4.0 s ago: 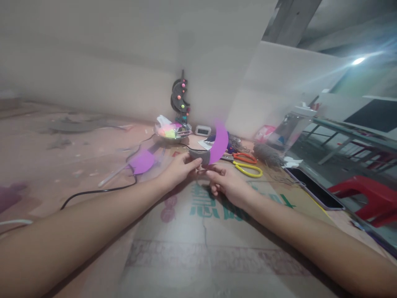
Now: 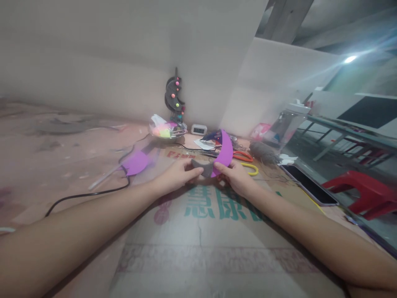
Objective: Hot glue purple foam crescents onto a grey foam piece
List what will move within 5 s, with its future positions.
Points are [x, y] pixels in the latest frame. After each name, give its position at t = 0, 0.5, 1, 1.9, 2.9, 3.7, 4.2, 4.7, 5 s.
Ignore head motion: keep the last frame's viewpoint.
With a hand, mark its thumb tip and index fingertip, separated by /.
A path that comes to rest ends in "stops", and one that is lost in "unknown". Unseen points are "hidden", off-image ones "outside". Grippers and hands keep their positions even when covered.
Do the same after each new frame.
purple foam crescent with grey wrapped end: [222, 161] [224, 164] [222, 160] [221, 158] [221, 157] [221, 158] [222, 160] [222, 160] [217, 153]
right hand: [215, 164]/[216, 171] [213, 164]/[214, 168] [210, 168]/[214, 174] [210, 169]/[211, 173] [210, 169]/[209, 172] [210, 170]/[211, 173] [213, 164]/[215, 170] [214, 163]/[215, 170] [212, 167]/[213, 172]

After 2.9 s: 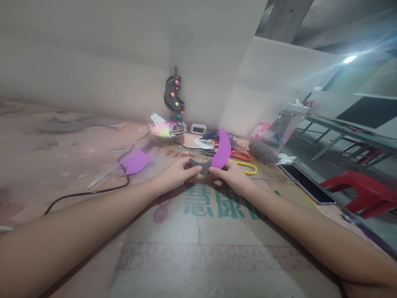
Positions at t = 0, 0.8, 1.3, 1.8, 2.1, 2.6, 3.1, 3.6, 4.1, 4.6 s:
purple foam crescent with grey wrapped end: [220, 156] [220, 157] [221, 159] [222, 159] [216, 152] [212, 152] [213, 152] [212, 151] [210, 150] [204, 142]
left hand: [203, 168]/[197, 175] [204, 167]/[196, 175] [203, 171]/[196, 178] [204, 173]/[197, 179] [202, 165]/[196, 172] [203, 167]/[195, 180] [204, 169]/[197, 180] [203, 166]/[197, 178] [203, 165]/[195, 177] [198, 160]/[192, 169]
right hand: [209, 168]/[208, 171] [209, 169]/[210, 172] [212, 163]/[214, 169] [213, 162]/[214, 169] [211, 166]/[212, 171] [210, 169]/[210, 174] [208, 171]/[209, 174] [209, 168]/[211, 175] [205, 176]/[200, 176] [233, 143]/[233, 151]

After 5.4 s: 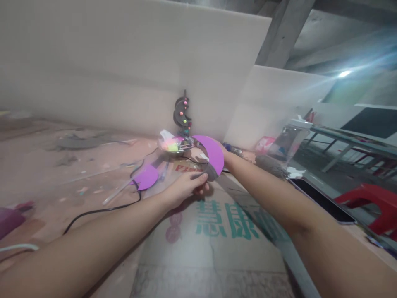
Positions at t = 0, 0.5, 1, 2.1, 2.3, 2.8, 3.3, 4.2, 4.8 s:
purple foam crescent with grey wrapped end: [215, 156] [216, 156] [214, 160] [221, 167] [221, 167] [222, 168] [222, 169] [219, 166] [225, 168]
small pink-handled cutter: hidden hidden [229, 169] [231, 182] [231, 183] [230, 185] [231, 185] [236, 177] hidden
left hand: [212, 175]/[207, 189] [211, 174]/[208, 185] [209, 172]/[207, 182] [210, 178]/[206, 186] [210, 178]/[206, 187] [211, 179]/[207, 187] [211, 179]/[207, 188] [213, 181]/[206, 193] [216, 188]/[209, 197]

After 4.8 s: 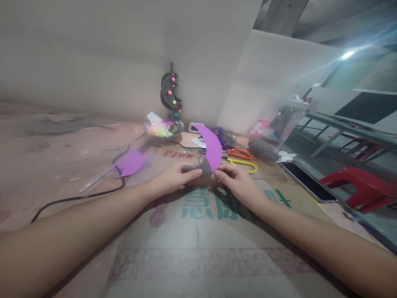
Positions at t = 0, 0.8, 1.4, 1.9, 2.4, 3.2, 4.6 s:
right hand: [214, 171]/[214, 175] [212, 173]/[213, 178] [210, 175]/[211, 178] [212, 172]/[214, 179] [210, 176]/[213, 181] [209, 177]/[212, 182] [219, 177]/[220, 170]

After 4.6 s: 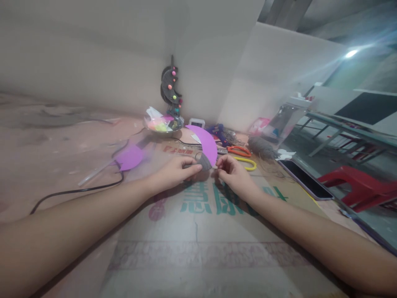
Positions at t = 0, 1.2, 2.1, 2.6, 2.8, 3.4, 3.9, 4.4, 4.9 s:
purple foam crescent with grey wrapped end: [209, 147] [210, 147] [210, 147] [210, 147] [210, 147] [222, 151] [203, 190] stops
left hand: [203, 167]/[195, 178] [203, 169]/[196, 179] [203, 168]/[195, 178] [202, 168]/[195, 178] [203, 168]/[196, 179] [200, 158]/[195, 173] [196, 161]/[189, 170] [198, 162]/[191, 170] [197, 163]/[190, 173]
right hand: [218, 173]/[219, 166] [212, 167]/[213, 173] [215, 164]/[216, 169] [215, 165]/[216, 165] [219, 159]/[216, 163] [217, 165]/[217, 163] [229, 154]/[228, 152] [223, 167]/[220, 158] [252, 150]/[246, 144]

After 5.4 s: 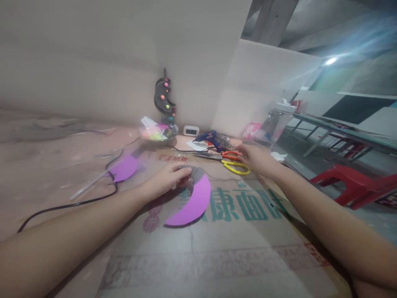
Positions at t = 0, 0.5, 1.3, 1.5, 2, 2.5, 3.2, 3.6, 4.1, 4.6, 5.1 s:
blue hot glue gun: [209, 138] [209, 138] [220, 132] [236, 142] [226, 177] [221, 182] [220, 184] [220, 184] [221, 184] [222, 182] [225, 180]
left hand: [192, 172]/[184, 182] [193, 173]/[186, 182] [193, 171]/[185, 181] [192, 168]/[188, 178] [189, 165]/[187, 174] [189, 165]/[189, 172] [190, 165]/[188, 174] stops
right hand: [239, 157]/[236, 153] [229, 155]/[227, 148] [217, 140]/[221, 145] [224, 150]/[224, 151] [223, 185]/[224, 187] [220, 188]/[225, 188] [218, 190]/[227, 188] [217, 189]/[227, 188] [218, 188]/[228, 188] [219, 186]/[228, 187] [221, 183]/[228, 185]

